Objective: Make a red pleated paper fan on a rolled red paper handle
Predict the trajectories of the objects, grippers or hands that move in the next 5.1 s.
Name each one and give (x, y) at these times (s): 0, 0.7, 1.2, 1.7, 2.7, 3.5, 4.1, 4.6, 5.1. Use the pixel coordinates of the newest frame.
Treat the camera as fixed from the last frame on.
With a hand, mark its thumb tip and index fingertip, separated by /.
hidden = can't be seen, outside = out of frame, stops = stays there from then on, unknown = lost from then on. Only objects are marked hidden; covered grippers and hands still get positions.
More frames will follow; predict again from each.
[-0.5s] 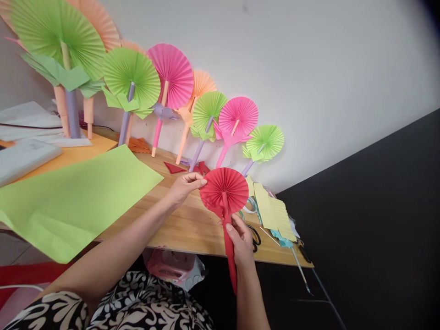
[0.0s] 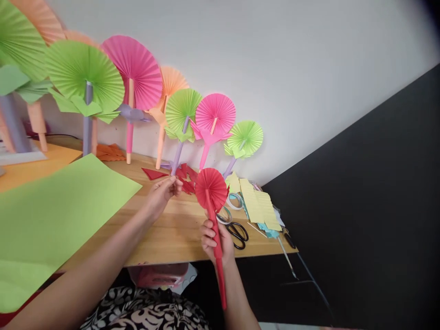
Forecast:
red pleated paper fan with rolled handle: (212, 215) (216, 208) (214, 198) (202, 189) (196, 184) (195, 189) (180, 187) (171, 179) (189, 187)
small white tape backing strip: hidden hidden hidden hidden hidden (189, 193) (178, 187) (168, 181) (187, 192)
left hand: (178, 178)/(182, 185) (181, 179)/(184, 186) (192, 188)/(191, 196) (201, 198)/(199, 204) (197, 205)/(189, 203) (190, 204)/(185, 206) (179, 197)/(176, 203) (172, 191)/(170, 197) (187, 201)/(182, 197)
right hand: (215, 220)/(210, 214) (217, 214)/(208, 209) (218, 193)/(205, 193) (211, 187)/(195, 187) (211, 190)/(210, 188) (208, 189)/(207, 187) (206, 196)/(201, 194) (216, 196)/(210, 196) (192, 198)/(189, 199)

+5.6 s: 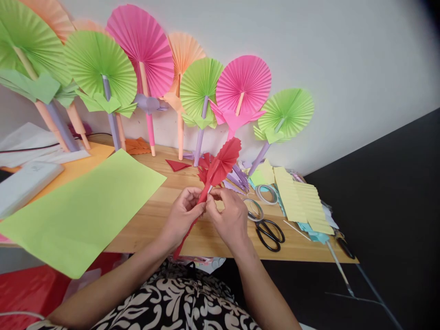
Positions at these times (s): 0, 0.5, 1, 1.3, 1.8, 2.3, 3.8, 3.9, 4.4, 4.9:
red pleated paper fan with rolled handle: (208, 185) (211, 181) (204, 171) (204, 173) (206, 177) (205, 177) (207, 178) (207, 178) (196, 167) (194, 166)
small white tape backing strip: (210, 190) (212, 181) (205, 171) (206, 173) (208, 176) (207, 175) (210, 177) (212, 178) (223, 233) hidden
left hand: (209, 202)/(203, 196) (210, 191)/(208, 187) (203, 177)/(202, 175) (205, 178)/(205, 177) (206, 180)/(206, 181) (206, 180)/(206, 180) (206, 182)/(206, 180) (206, 183)/(207, 181) (196, 172)/(196, 171) (194, 170)/(193, 170)
right hand: (211, 196)/(208, 196) (218, 191)/(212, 187) (210, 179)/(205, 174) (209, 180)/(206, 176) (211, 182)/(207, 180) (210, 182)/(206, 181) (214, 181)/(211, 182) (216, 179)/(214, 181) (228, 226)/(223, 230) (214, 246)/(206, 248)

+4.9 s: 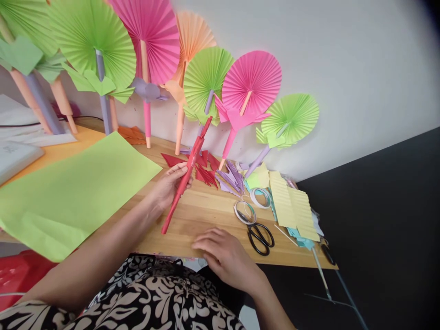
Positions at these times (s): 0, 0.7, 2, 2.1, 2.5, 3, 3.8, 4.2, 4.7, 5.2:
red pleated paper fan with rolled handle: (192, 163) (190, 161) (199, 169) (199, 170) (201, 171) (202, 172) (204, 175) (205, 174) (212, 172) (212, 173)
folded red paper leaf: (206, 176) (203, 172) (221, 161) (222, 163) (223, 171) (226, 172) (223, 169) (220, 169) hidden hidden
left hand: (191, 168)/(191, 167) (189, 167)/(190, 166) (199, 174)/(201, 173) (199, 174)/(202, 174) (199, 175)/(201, 175) (200, 177)/(201, 175) (202, 179)/(203, 178) (203, 180)/(203, 179) (205, 184)/(205, 181) (205, 187)/(206, 183)
right hand: (206, 249)/(197, 250) (208, 184)/(204, 177) (209, 175)/(209, 171) (207, 175)/(207, 172) (207, 175)/(205, 178) (207, 178)/(206, 179) (207, 179)/(209, 175) (209, 177)/(211, 171) (209, 177)/(208, 171) (207, 177)/(207, 171)

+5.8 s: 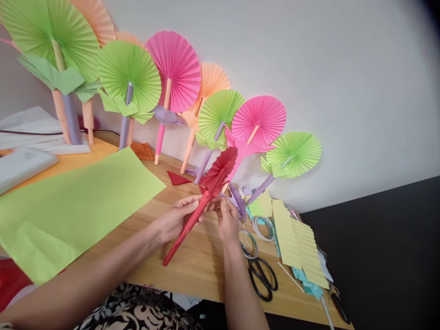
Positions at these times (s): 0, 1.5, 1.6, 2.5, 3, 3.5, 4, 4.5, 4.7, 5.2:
red pleated paper fan with rolled handle: (208, 194) (220, 196) (220, 205) (194, 239) (195, 237) (190, 236) (189, 233) (187, 229) stops
folded red paper leaf: hidden (240, 200) (239, 198) hidden hidden (182, 246) (180, 246) (180, 245) (180, 244) (182, 240)
left hand: (203, 202)/(207, 204) (195, 188)/(191, 201) (191, 184)/(189, 195) (175, 240)/(182, 233) (181, 229)/(176, 233) (171, 252)/(169, 256) (169, 252)/(171, 253) (168, 254)/(175, 249) (167, 253)/(176, 248) (177, 240)/(178, 242)
right hand: (222, 199)/(212, 202) (215, 207)/(208, 199) (218, 214)/(210, 206) (207, 249)/(213, 228) (209, 268)/(208, 246) (209, 265)/(208, 247) (200, 252)/(198, 237) (196, 244)/(193, 234) stops

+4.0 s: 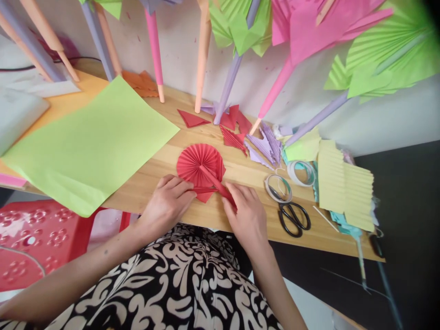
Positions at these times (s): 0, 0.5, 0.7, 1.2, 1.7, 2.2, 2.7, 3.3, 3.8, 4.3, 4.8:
left hand: (192, 197)/(196, 197) (192, 198)/(199, 194) (191, 197)/(200, 193) (199, 186)/(201, 187) (201, 189)/(202, 192) (202, 189)/(202, 191) (203, 190)/(199, 194) (203, 189)/(201, 194) (199, 187)/(198, 191) (198, 197)/(200, 197) (198, 185)/(196, 187)
right hand: (226, 197)/(224, 183) (221, 190)/(218, 180) (221, 190)/(217, 180) (218, 189)/(216, 179) (219, 188)/(218, 181) (217, 186)/(218, 181) (218, 186)/(224, 171) (219, 185)/(221, 166) (219, 186)/(221, 165) (212, 199)/(202, 189) (209, 197)/(201, 192)

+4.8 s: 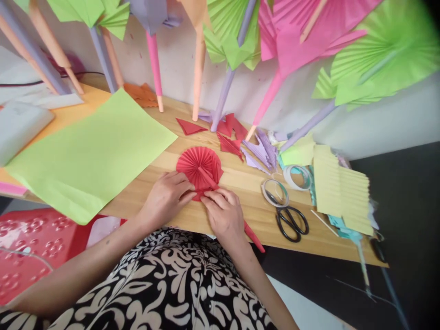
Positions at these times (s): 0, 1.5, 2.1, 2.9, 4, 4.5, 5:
thin white tape roll: (274, 192) (257, 192) (251, 205) (264, 186) (275, 194) (277, 198) (272, 188)
black scissors: (289, 220) (289, 220) (289, 220) (302, 224) (266, 251) (265, 248) (266, 244)
left hand: (194, 191)/(192, 192) (244, 196)/(245, 191) (244, 208)/(241, 212) (251, 185)/(242, 192) (257, 199)/(246, 204) (258, 202)/(249, 205) (258, 204)/(250, 207)
right hand: (205, 203)/(197, 198) (261, 211)/(256, 209) (263, 223)/(255, 218) (303, 230)/(303, 210) (271, 265)/(249, 230) (263, 252)/(248, 227) (263, 245)/(249, 225)

